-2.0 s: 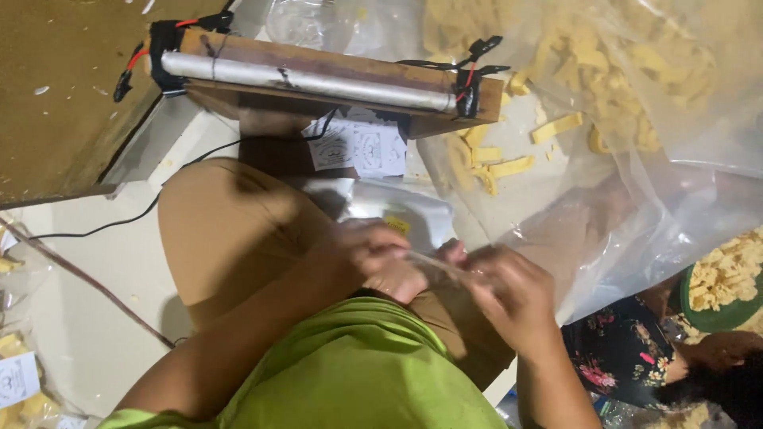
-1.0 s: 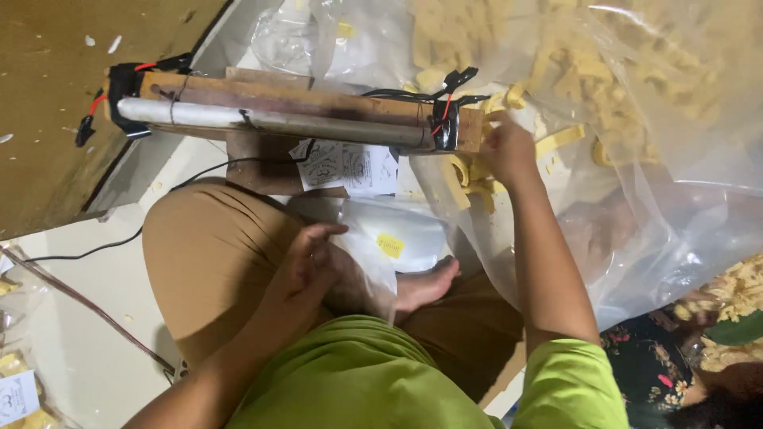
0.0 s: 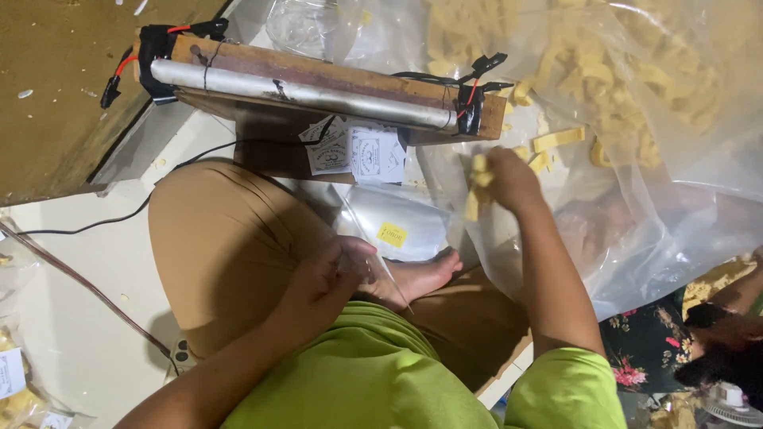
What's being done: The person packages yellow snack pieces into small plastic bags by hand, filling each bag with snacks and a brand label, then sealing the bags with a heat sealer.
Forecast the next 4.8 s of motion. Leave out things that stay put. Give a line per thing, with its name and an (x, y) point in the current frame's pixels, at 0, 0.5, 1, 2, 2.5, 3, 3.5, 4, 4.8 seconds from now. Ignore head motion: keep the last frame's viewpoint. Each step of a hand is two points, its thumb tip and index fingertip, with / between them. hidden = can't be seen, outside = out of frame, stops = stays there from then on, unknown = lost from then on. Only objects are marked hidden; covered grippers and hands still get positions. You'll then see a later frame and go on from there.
small clear plastic bag: (377, 272) (392, 282) (392, 345) outside (398, 402) (369, 338) (356, 271) (302, 289) (347, 291)
handful of yellow snack strips: (479, 181) (482, 172) (561, 201) outside (414, 392) (361, 341) (353, 275) (318, 298) (352, 307)
left hand: (360, 263)/(376, 253) (389, 277)/(403, 267) (440, 279)/(448, 271) outside (391, 406)/(391, 415) (386, 390)/(369, 340) (325, 303)/(347, 281) (323, 373)/(344, 274) (345, 353)/(371, 309)
right hand: (482, 191)/(488, 167) (469, 188)/(479, 183) (522, 205)/(527, 197) outside (399, 405)/(431, 374) (418, 351)/(417, 346) (417, 241)/(426, 243) (369, 167)/(388, 169) (395, 163)/(393, 162)

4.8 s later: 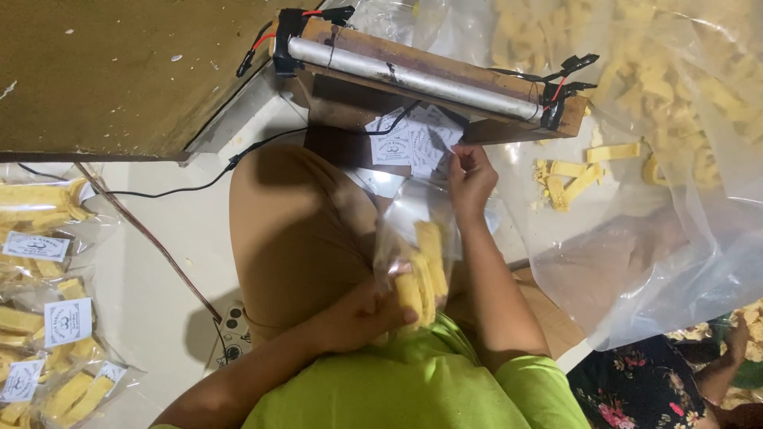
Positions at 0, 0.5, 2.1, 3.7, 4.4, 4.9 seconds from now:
small clear plastic bag: (417, 259) (440, 316) (387, 254) (443, 170) (454, 166) (432, 223)
handful of yellow snack strips: (421, 274) (428, 313) (367, 235) (426, 182) (438, 177) (441, 221)
white printed brand label: (439, 145) (552, 286) hidden (426, 204) (436, 201) hidden
left hand: (417, 313)/(436, 280) (383, 358)/(414, 297) (347, 272)/(363, 255) (417, 111)/(422, 114) (424, 103)/(423, 114) (430, 238)/(435, 238)
right hand: (455, 153)/(453, 152) (631, 268)/(613, 299) (432, 292)/(443, 277) (513, 126)/(514, 140) (519, 125)/(517, 134) (579, 203)/(550, 197)

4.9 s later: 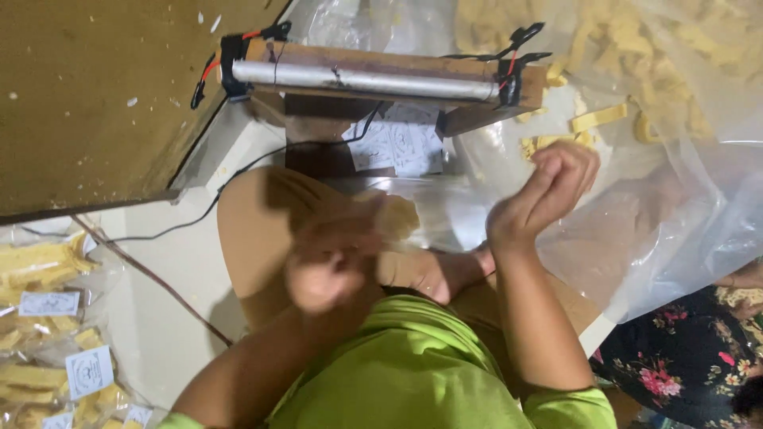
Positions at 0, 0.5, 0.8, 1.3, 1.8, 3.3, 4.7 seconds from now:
small clear plastic bag: (387, 222) (387, 268) hidden hidden hidden hidden hidden
small clear plastic bag: hidden hidden (430, 217) (455, 263) (437, 244) (490, 272) (463, 205)
handful of yellow snack strips: (396, 218) (400, 282) hidden hidden hidden hidden hidden
handful of yellow snack strips: (548, 144) (548, 144) (548, 144) (548, 144) (548, 144) (534, 253) (471, 193)
left hand: (386, 237)/(394, 236) (408, 283)/(390, 248) (357, 284)/(353, 270) (413, 232)/(412, 231) (428, 236)/(433, 236) (516, 235)/(507, 244) (516, 261)/(533, 235)
right hand: (540, 177)/(514, 175) (424, 239)/(426, 217) (461, 198)/(468, 193) (531, 274)/(547, 282) (544, 187)/(557, 168) (501, 278)/(536, 238) (521, 261)/(523, 249)

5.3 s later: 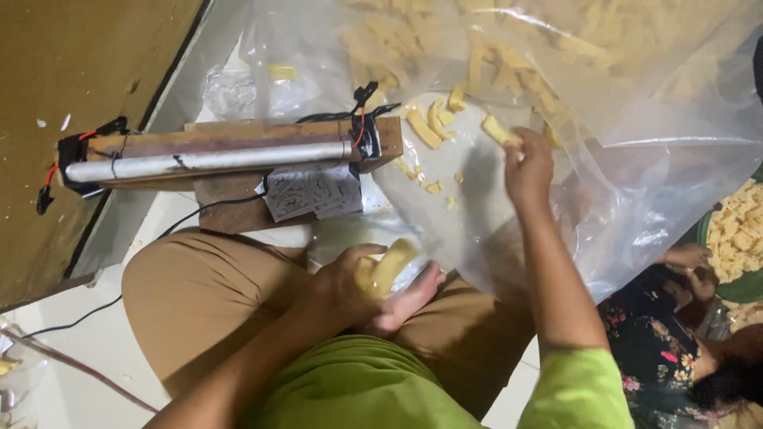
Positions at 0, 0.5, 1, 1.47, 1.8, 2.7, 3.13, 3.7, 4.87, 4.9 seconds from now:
small clear plastic bag: (390, 272) (379, 280) (391, 363) (374, 396) (292, 328) (253, 318) (289, 355) outside (208, 358) (212, 354)
handful of yellow snack strips: (383, 269) (375, 282) (367, 381) (346, 427) (278, 353) (242, 353) (253, 377) outside (143, 371) (147, 365)
long yellow snack strip: (500, 132) (447, 221) (386, 382) (345, 420) (266, 350) (217, 335) (249, 378) outside hidden hidden
white printed brand label: hidden hidden hidden hidden (312, 188) (317, 197) (402, 332) outside hidden hidden
left hand: (383, 309)/(376, 247) (405, 300)/(402, 303) (372, 404)/(376, 372) outside/(389, 362) (315, 375)/(319, 317) (284, 364)/(284, 305) (275, 407)/(292, 330) outside/(332, 362) (133, 411)/(127, 374) (139, 406)/(137, 375)
right hand: (505, 146)/(510, 141) (504, 209)/(496, 202) (439, 355)/(433, 355) (394, 394)/(390, 389) (323, 196)/(331, 184) (332, 192)/(332, 190) (440, 338)/(444, 342) outside (285, 356)/(291, 344) (290, 354)/(296, 339)

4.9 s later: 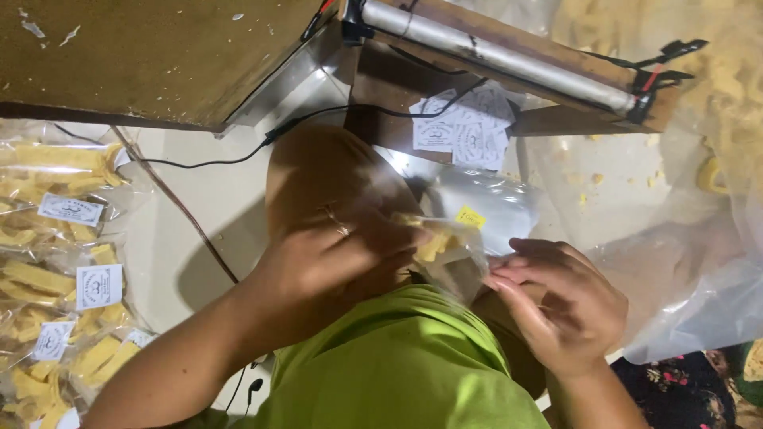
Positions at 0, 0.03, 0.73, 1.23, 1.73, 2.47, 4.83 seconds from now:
small clear plastic bag: (445, 251) (441, 250) (431, 222) (488, 162) (501, 159) (524, 235) hidden
handful of yellow snack strips: (432, 240) (425, 236) (413, 214) (483, 162) (483, 167) (523, 225) hidden
left hand: (398, 273)/(416, 236) (397, 271)/(411, 241) (396, 242)/(398, 223) (472, 151)/(465, 146) (478, 89)/(478, 99) (539, 273)/(543, 266) unknown
right hand: (482, 280)/(508, 271) (485, 279)/(508, 268) (504, 253)/(496, 237) (571, 152)/(564, 157) (580, 115)/(577, 126) (539, 312)/(588, 287) (534, 331)/(556, 314)

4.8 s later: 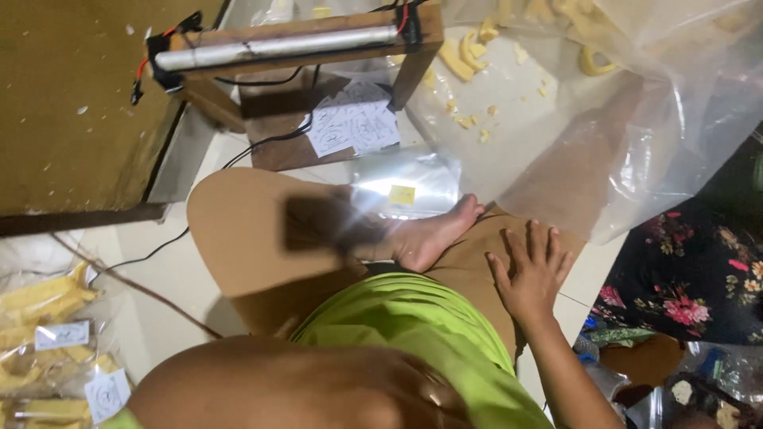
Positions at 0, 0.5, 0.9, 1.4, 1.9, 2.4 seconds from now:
small clear plastic bag: hidden hidden hidden (409, 176) (387, 203) (412, 187)
right hand: (490, 257)/(504, 233) (421, 194)/(424, 167) (430, 180)/(440, 153) (444, 172)/(460, 155) (450, 237)/(443, 233) (461, 202)/(474, 177)

